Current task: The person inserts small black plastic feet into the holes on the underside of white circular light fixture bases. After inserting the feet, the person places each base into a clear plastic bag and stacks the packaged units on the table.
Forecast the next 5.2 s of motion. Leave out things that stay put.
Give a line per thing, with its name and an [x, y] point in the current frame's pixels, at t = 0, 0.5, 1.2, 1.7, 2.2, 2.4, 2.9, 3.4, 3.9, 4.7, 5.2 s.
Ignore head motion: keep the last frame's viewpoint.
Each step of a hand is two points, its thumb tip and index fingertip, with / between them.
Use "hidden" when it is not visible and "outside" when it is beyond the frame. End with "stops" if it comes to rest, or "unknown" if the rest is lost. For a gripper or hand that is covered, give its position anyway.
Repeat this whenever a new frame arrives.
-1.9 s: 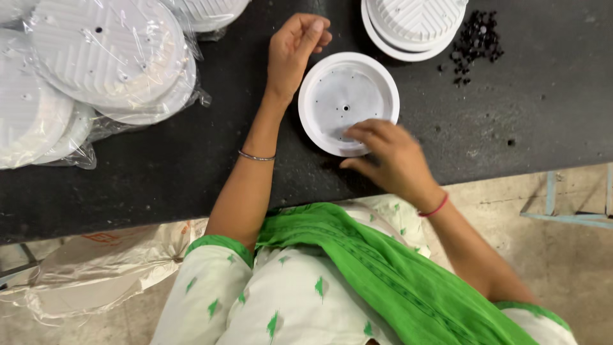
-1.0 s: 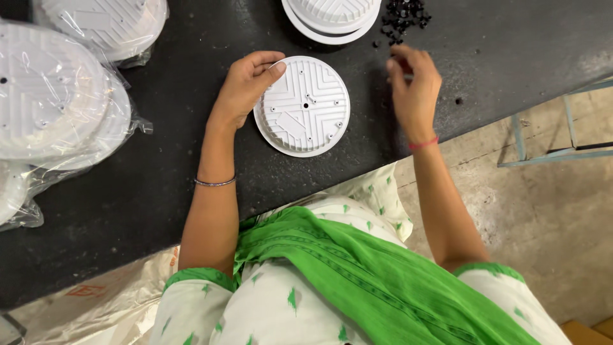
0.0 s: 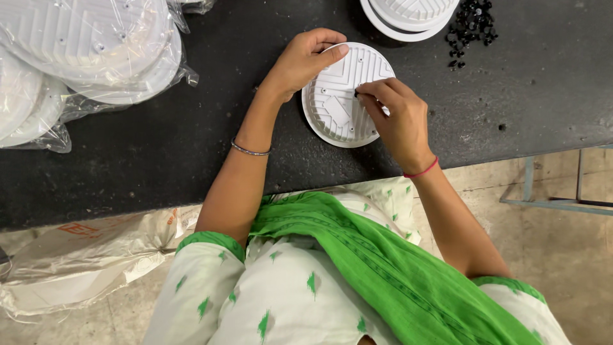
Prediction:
white round light fixture base: [349, 94] [348, 94] [349, 96] [347, 95] [346, 96] [347, 95] [360, 95] outside outside hidden hidden
white round light fixture base: [412, 6] [412, 6] [412, 6] [412, 6] [412, 6] [412, 6] [412, 6] [412, 6] [412, 6] outside [359, 86]
white round light fixture base: [406, 17] [406, 17] [406, 17] [406, 17] [406, 17] [406, 17] [406, 17] [406, 17] [406, 17] [382, 9] [357, 94]
left hand: [345, 49]/[346, 42] [345, 49]/[345, 41] [345, 51]/[345, 43] [344, 51]/[347, 43] [340, 58]/[345, 42] [337, 56]/[344, 40] [349, 66]/[359, 25] [323, 4]/outside [324, 2]/outside [320, 3]/outside [337, 49]/[347, 27]
right hand: [363, 98]/[362, 90] [361, 98]/[361, 92] [364, 96]/[374, 34] [358, 102]/[347, 36] [354, 96]/[340, 35] [355, 98]/[341, 37] [410, 89]/[395, 82] outside outside outside [384, 57]/[391, 34]

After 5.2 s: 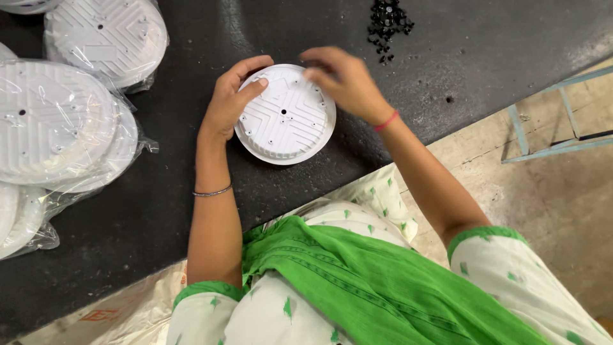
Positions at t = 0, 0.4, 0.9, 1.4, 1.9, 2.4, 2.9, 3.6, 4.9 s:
white round light fixture base: [284, 111] [286, 109] [279, 115] [272, 123] [259, 130] [254, 133] [257, 134] [246, 128] outside
white round light fixture base: [285, 118] [285, 115] [281, 121] [278, 125] [275, 128] [276, 129] [280, 127] [276, 128] [284, 121]
small black plastic foot: hidden [385, 58] [362, 70] [361, 70] [280, 120] [280, 122] [281, 121] hidden hidden
left hand: [265, 83]/[269, 62] [266, 80]/[272, 63] [261, 89]/[265, 69] [256, 80]/[257, 62] [263, 88]/[265, 70] [264, 86]/[264, 70] [261, 81]/[267, 73] [256, 85]/[258, 66] [216, 53]/[218, 38]
right hand: [308, 77]/[307, 56] [390, 60]/[392, 51] [366, 76]/[367, 62] [364, 73]/[367, 66] [284, 123]/[276, 111] [282, 125]/[272, 114] [292, 118]/[274, 70] [283, 123]/[252, 72] outside

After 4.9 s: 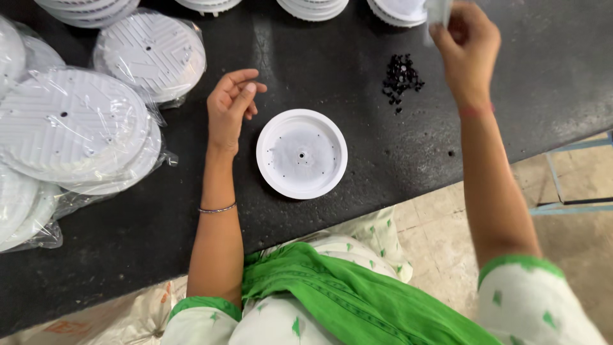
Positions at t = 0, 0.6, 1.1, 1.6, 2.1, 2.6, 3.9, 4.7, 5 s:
white round light fixture base: [438, 13] outside hidden hidden hidden hidden hidden hidden hidden
white round light fixture base: [302, 153] [302, 153] [302, 153] [303, 143] [315, 127] [302, 137] [305, 146] [311, 149] [311, 148]
left hand: [252, 87]/[255, 74] [258, 79]/[262, 69] [254, 82]/[258, 72] [250, 83]/[265, 77] [257, 86]/[302, 86] [257, 87]/[303, 86] [261, 92]/[306, 102] [267, 93]/[310, 100] [267, 93]/[309, 98]
right hand: [435, 31]/[441, 20] [397, 2]/[393, 0] [373, 44]/[377, 40] [312, 183]/[307, 170] [330, 169]/[325, 163] [299, 194]/[286, 179] [271, 156]/[266, 132] [292, 202]/[292, 183] [294, 198]/[295, 182]

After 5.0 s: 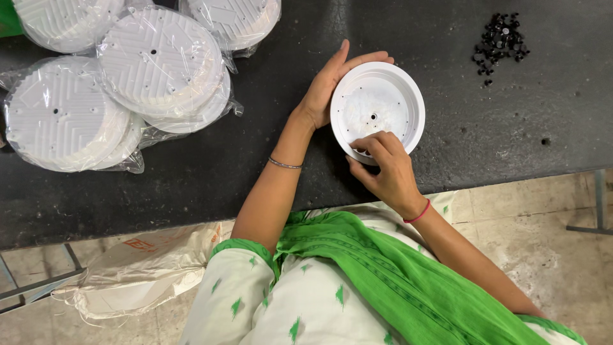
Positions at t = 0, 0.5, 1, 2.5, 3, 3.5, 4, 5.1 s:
white round light fixture base: [377, 113] [388, 98] [379, 108] [377, 99] [377, 100] [378, 100] [377, 101] [398, 95]
small black plastic foot: hidden hidden [496, 82] [384, 98] [383, 98] [384, 98] hidden [393, 107]
left hand: [342, 44]/[386, 55] [351, 49]/[379, 59] [362, 63]/[375, 57] [352, 58]/[366, 54] [353, 58]/[366, 55] [353, 57]/[367, 54] [351, 56]/[366, 56] [374, 70]/[383, 34]
right hand: [352, 163]/[356, 146] [451, 97]/[435, 93] [505, 83]/[511, 75] [388, 102]/[387, 91] [386, 102]/[387, 91] [396, 90]/[402, 59] [385, 103]/[376, 43] [453, 98]/[440, 94]

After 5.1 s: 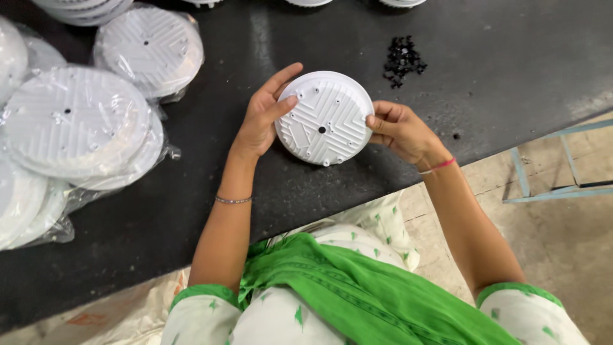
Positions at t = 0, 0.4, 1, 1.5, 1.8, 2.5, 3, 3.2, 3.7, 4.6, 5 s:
white round light fixture base: [324, 119] outside outside outside outside outside hidden hidden hidden hidden hidden
white round light fixture base: [75, 123] [75, 123] [75, 123] [75, 123] [74, 123] [253, 120] [312, 146] [320, 150] [329, 159] [339, 166] [336, 175]
white round light fixture base: hidden hidden [77, 132] [77, 132] [78, 133] [243, 123] [298, 150] [306, 154] [314, 164] [320, 167] [321, 174]
clear plastic bag: [75, 125] [75, 125] [75, 125] [75, 125] [75, 126] [249, 122] [304, 148] [312, 152] [320, 162] [328, 166] [328, 174]
left hand: [296, 101]/[299, 68] [248, 70]/[259, 52] [253, 78]/[264, 66] [101, 143]/[52, 146] [71, 158]/[67, 178] [248, 155]/[211, 147] [301, 146]/[286, 115] [307, 143]/[300, 131] [311, 156]/[304, 157] [294, 161]/[289, 161] [326, 164]/[325, 154]
right hand: [370, 115]/[360, 112] outside [390, 3]/outside [350, 131]/[346, 125] [341, 136]/[338, 133] [334, 141]/[335, 112] [316, 154]/[306, 112] [321, 149]/[313, 123] [340, 159]/[343, 153] [364, 162]/[367, 159] [339, 179]/[342, 162]

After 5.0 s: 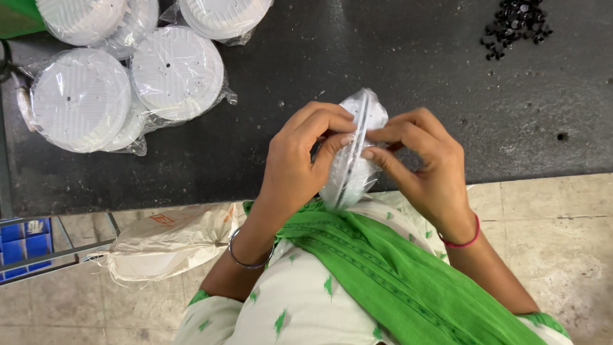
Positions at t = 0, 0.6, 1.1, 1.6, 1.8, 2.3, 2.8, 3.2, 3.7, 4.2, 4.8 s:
white round light fixture base: [364, 150] [347, 137] [390, 148] [400, 140] [397, 147] [400, 148] [398, 132] [404, 89] [375, 104] stops
white round light fixture base: [345, 146] [325, 139] [380, 146] [392, 139] [391, 146] [403, 146] [403, 131] [408, 83] [377, 98] stops
clear plastic bag: [354, 148] [350, 133] [387, 146] [417, 141] [416, 145] [420, 146] [326, 115] [316, 101] [323, 117] stops
left hand: [352, 135]/[352, 124] [295, 110]/[290, 110] [371, 128]/[366, 132] [375, 126]/[371, 127] [397, 135]/[393, 136] [345, 109]/[338, 97] [279, 76]/[284, 78] [288, 41]/[276, 39] [354, 39]/[349, 38] [345, 37]/[342, 38] [345, 39]/[341, 40]
right hand: [366, 155]/[374, 136] [449, 121]/[451, 118] [392, 148]/[392, 136] [429, 185]/[460, 116] [436, 168]/[453, 135] [426, 155]/[443, 114] [435, 141]/[447, 109] [437, 97]/[453, 82] [442, 94]/[458, 77] [499, 66]/[505, 58] [494, 69]/[504, 62]

